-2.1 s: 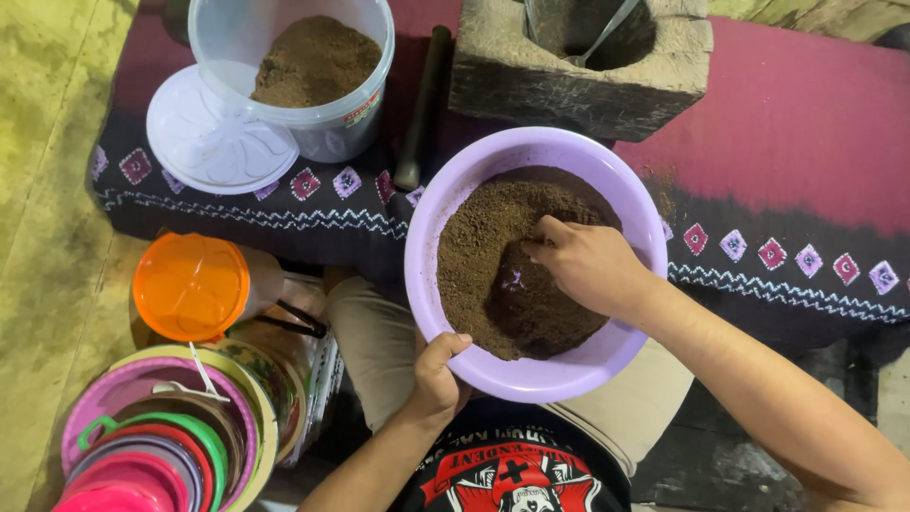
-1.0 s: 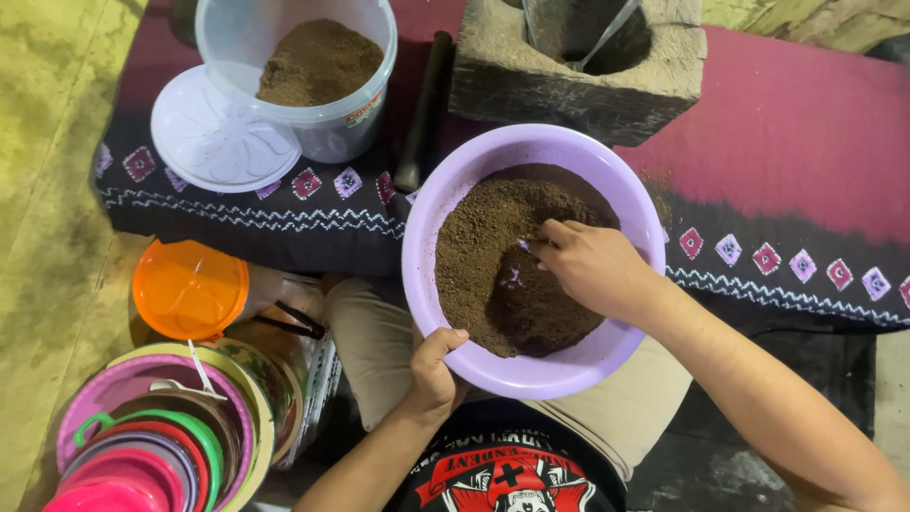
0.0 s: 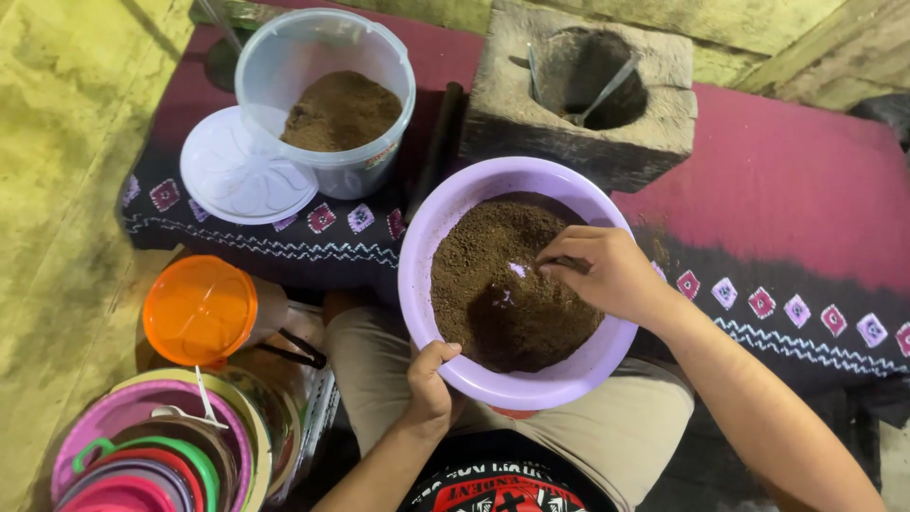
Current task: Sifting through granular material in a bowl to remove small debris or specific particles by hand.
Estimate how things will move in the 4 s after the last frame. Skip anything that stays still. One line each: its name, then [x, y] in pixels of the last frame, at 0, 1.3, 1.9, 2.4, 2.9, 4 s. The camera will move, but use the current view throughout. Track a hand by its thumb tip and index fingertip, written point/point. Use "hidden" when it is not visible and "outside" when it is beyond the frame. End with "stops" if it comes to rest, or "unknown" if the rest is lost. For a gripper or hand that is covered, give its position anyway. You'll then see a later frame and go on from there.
purple plastic bowl of brown granules: [518, 283] [525, 284] [533, 290] [537, 293] [521, 285] [518, 290]
left hand: [449, 353]/[442, 309] [466, 347]/[441, 323] [472, 359]/[446, 327] [475, 355]/[450, 326] [458, 354]/[440, 329] [433, 363]/[439, 333]
right hand: [550, 273]/[542, 261] [547, 293]/[550, 284] [539, 330]/[541, 330] [542, 335]/[543, 333] [576, 285]/[575, 283] [599, 312]/[607, 305]

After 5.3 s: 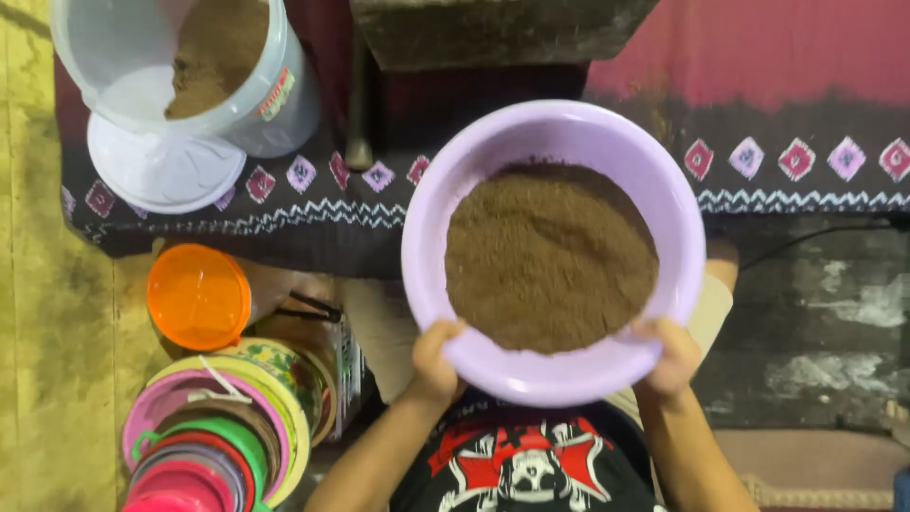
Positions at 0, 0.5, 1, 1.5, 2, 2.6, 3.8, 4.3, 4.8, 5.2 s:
purple plastic bowl of brown granules: [553, 252] [559, 247] [554, 244] [546, 228] [546, 236] [540, 237] [542, 228] [563, 223] [585, 217] [567, 221]
left hand: [463, 333]/[468, 329] [464, 330]/[469, 322] [459, 337]/[469, 320] [464, 266]/[378, 183] [497, 276]/[501, 264] [498, 246]/[494, 243] [501, 259]/[515, 257] unknown
right hand: [625, 343]/[627, 331] [626, 339]/[635, 341] [646, 334]/[642, 303] [632, 330]/[619, 278] [619, 331]/[626, 332] [615, 335]/[621, 334] [626, 333]/[624, 284] [634, 326]/[639, 312] [650, 328]/[661, 314] [644, 324]/[650, 318]

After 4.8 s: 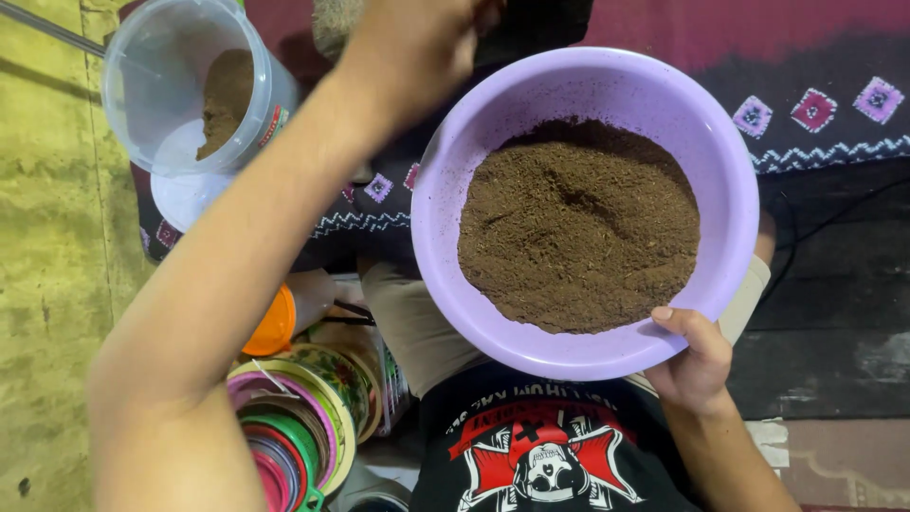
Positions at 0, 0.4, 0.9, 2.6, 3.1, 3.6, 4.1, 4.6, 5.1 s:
purple plastic bowl of brown granules: [584, 213] [561, 220] [555, 226] [569, 219] [561, 213] [565, 215] [542, 227] stops
left hand: [475, 54]/[492, 62] [501, 247]/[510, 245] [513, 248]/[509, 236] [478, 151]/[480, 146] unknown
right hand: [663, 322]/[675, 307] [649, 318]/[656, 311] [649, 323]/[658, 320] [660, 321]/[658, 279] [660, 311]/[655, 269] [655, 311]/[664, 285] [633, 321]/[639, 308] [639, 332]/[634, 272] [637, 335]/[632, 266]

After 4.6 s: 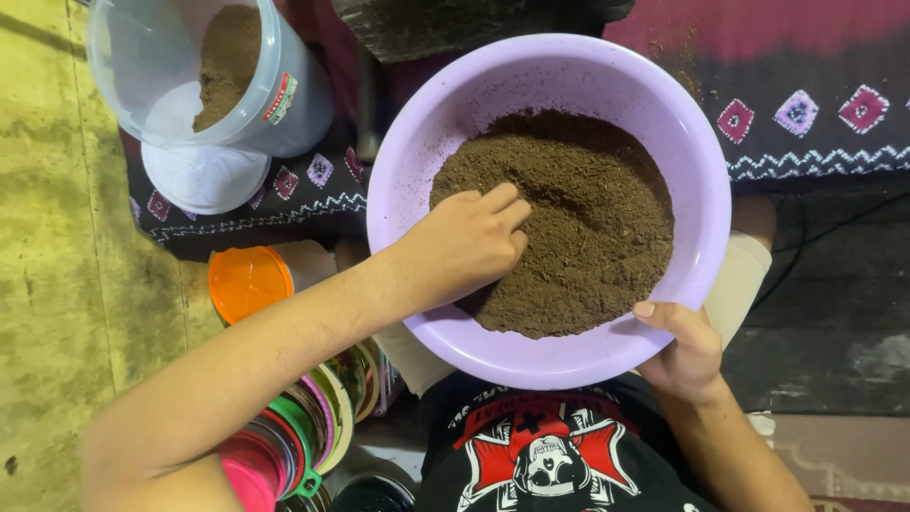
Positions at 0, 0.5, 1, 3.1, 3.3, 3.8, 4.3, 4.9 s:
purple plastic bowl of brown granules: [549, 212] [551, 209] [549, 200] [600, 196] [601, 200] [562, 233] [587, 257] [550, 249]
left hand: [500, 241]/[503, 237] [491, 209]/[514, 209] [528, 251]/[538, 257] outside [456, 110]/[466, 81] [447, 273]/[431, 239] [453, 300]/[464, 259] [449, 339]/[447, 278]
right hand: [653, 319]/[648, 255] [653, 323]/[647, 249] [652, 317]/[646, 244] [682, 317]/[695, 287] [692, 304]/[693, 250] [726, 278]/[685, 228] [726, 317]/[719, 242] [709, 270]/[689, 214]

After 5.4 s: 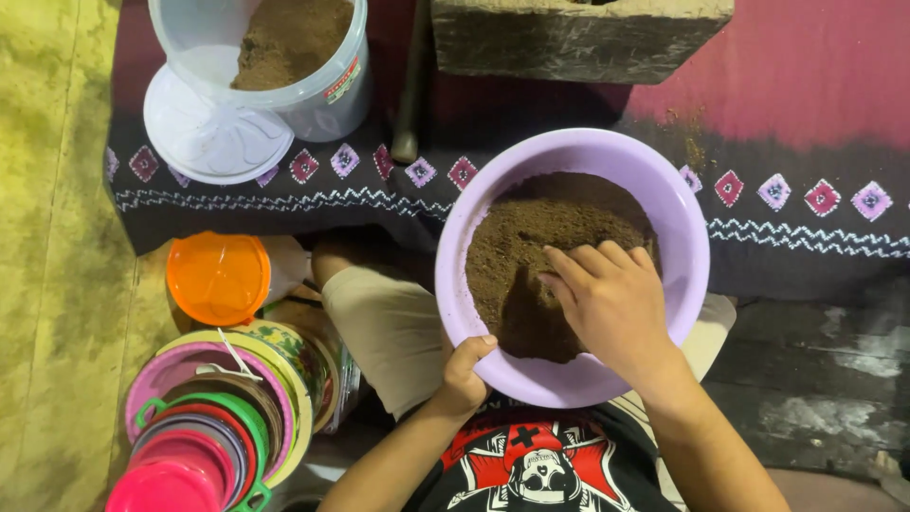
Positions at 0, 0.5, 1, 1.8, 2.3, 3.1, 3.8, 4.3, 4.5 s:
purple plastic bowl of brown granules: [572, 267] [564, 266] [554, 246] [508, 223] [528, 215] [549, 231] stops
left hand: [492, 348]/[477, 305] [501, 341]/[463, 272] [477, 331]/[446, 275] [429, 302]/[422, 254] [439, 301]/[428, 245] [465, 302]/[432, 261] stops
right hand: [546, 276]/[548, 256] [524, 269]/[526, 259] [548, 253]/[540, 252] outside unknown

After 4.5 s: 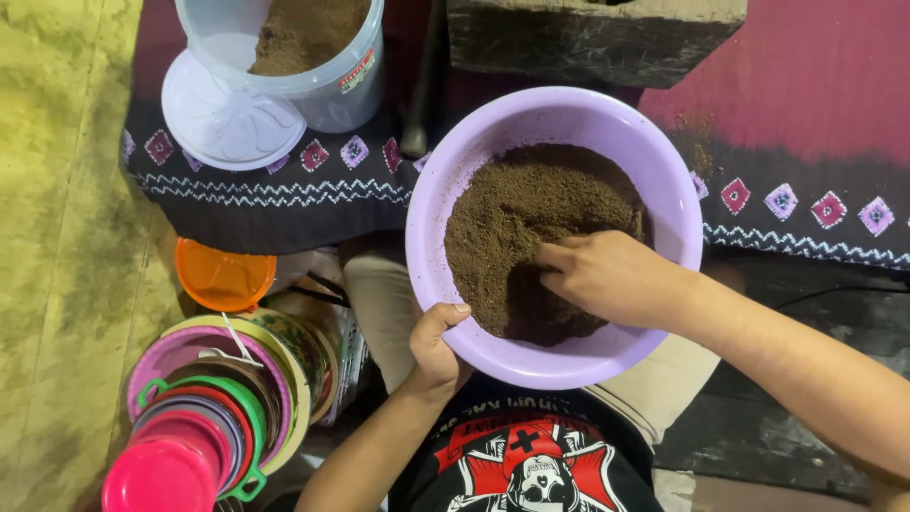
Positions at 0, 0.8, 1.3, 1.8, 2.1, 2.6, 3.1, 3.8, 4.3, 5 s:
purple plastic bowl of brown granules: [553, 238] [549, 232] [544, 230] [534, 229] [521, 227] [511, 225] [503, 229] [548, 243] [570, 274] [575, 259]
left hand: [470, 306]/[435, 265] [462, 297]/[437, 257] [456, 300]/[436, 259] [450, 302]/[434, 262] [444, 301]/[429, 265] [424, 302]/[425, 257] [425, 293]/[417, 262] [460, 302]/[451, 265] [466, 351]/[451, 290] [469, 334]/[475, 302]
right hand: [555, 280]/[562, 279] [577, 267]/[565, 257] [572, 257]/[575, 257] [562, 256]/[566, 259] [554, 215]/[544, 218] outside [578, 220]/[552, 224] [649, 281]/[686, 236] [667, 366]/[671, 314] [650, 349]/[653, 339]

